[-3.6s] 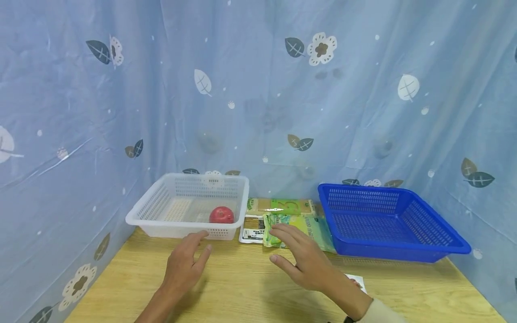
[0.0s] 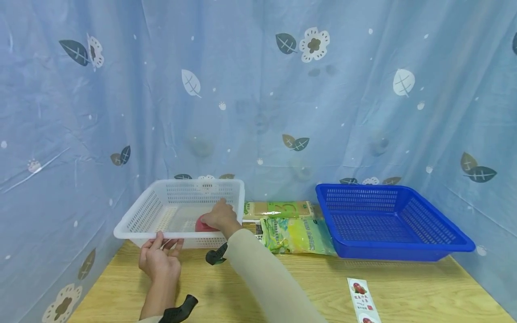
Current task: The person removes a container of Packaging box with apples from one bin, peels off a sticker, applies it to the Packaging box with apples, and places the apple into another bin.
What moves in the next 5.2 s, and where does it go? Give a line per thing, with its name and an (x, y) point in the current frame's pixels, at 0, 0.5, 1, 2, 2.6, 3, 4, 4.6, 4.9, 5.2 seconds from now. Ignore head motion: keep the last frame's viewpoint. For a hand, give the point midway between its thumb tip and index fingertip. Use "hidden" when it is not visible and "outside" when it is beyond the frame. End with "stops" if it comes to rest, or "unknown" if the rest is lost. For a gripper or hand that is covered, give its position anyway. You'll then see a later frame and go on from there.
clear plastic box with red apple: (196, 221) (194, 220) (192, 215) (200, 205) (218, 212) (234, 226) (268, 252) (280, 273) (280, 279) (280, 281)
right hand: (212, 214) (209, 209) (210, 202) (224, 191) (246, 200) (262, 213) (299, 243) (307, 262) (306, 267) (307, 268)

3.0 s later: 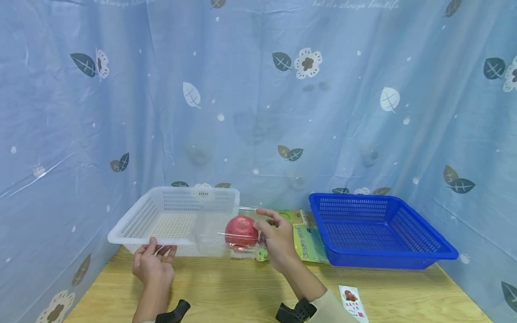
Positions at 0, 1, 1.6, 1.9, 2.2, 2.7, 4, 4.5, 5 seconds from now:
clear plastic box with red apple: (230, 231) (263, 257) (274, 278) (275, 284) stops
left hand: (150, 239) (150, 239) (150, 239) (151, 239) (157, 240) (199, 254) (243, 270) stops
right hand: (258, 219) (293, 249) (300, 267) (300, 273) (300, 274) (306, 268) (345, 271) (348, 289) (348, 297)

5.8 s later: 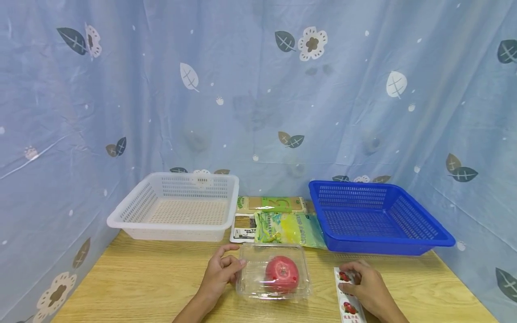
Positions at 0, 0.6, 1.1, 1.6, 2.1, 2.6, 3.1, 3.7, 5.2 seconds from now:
white fruit label sticker: (346, 280) (346, 276) (344, 275) (344, 276) (347, 275) (344, 272) (325, 255) (286, 253) (272, 261)
right hand: (341, 281) (341, 279) (346, 278) (344, 276) (344, 275) (343, 270) (324, 254) (285, 252) (269, 265)

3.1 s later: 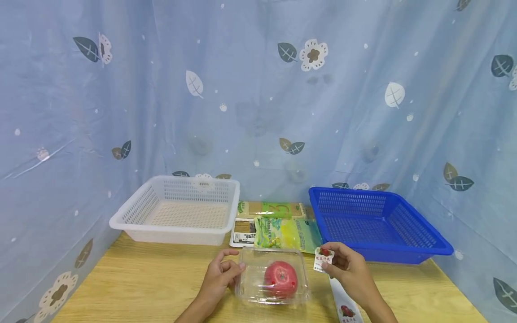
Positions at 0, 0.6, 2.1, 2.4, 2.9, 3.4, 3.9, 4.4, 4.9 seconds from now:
white fruit label sticker: (324, 259) (286, 256) (272, 264) (273, 263) (274, 263) (273, 264) (271, 266) stops
right hand: (323, 258) (284, 255) (269, 268) (270, 266) (276, 260) (272, 260) (269, 264) (265, 265) (271, 261)

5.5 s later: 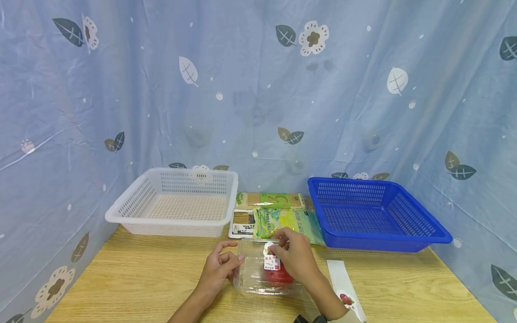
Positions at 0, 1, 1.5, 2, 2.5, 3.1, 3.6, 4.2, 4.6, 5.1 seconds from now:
clear plastic box with red apple: (271, 268) (271, 268) (271, 268) (273, 269) (278, 270) (280, 268) (288, 262) (303, 224) (324, 210) (351, 206)
white fruit label sticker: (271, 257) (273, 257) (273, 256) (273, 256) (276, 257) (279, 255) (288, 248) (303, 213) (323, 200) (352, 196)
left hand: (241, 252) (241, 253) (241, 253) (242, 258) (247, 260) (251, 259) (259, 252) (274, 217) (295, 203) (327, 195)
right hand: (273, 245) (281, 241) (310, 223) (378, 211) (412, 235) (419, 243) stops

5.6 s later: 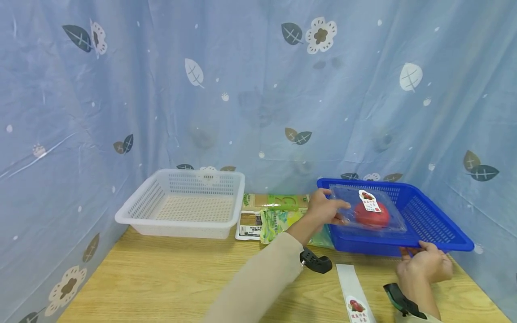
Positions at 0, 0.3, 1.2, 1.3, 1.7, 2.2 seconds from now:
clear plastic box with red apple: (366, 210) (365, 216) (361, 220) stops
white fruit label sticker: (369, 201) (370, 209) (367, 214) (367, 213) (363, 218) (363, 218)
left hand: (345, 199) (349, 204) (339, 206) (340, 210) (340, 217) (325, 222)

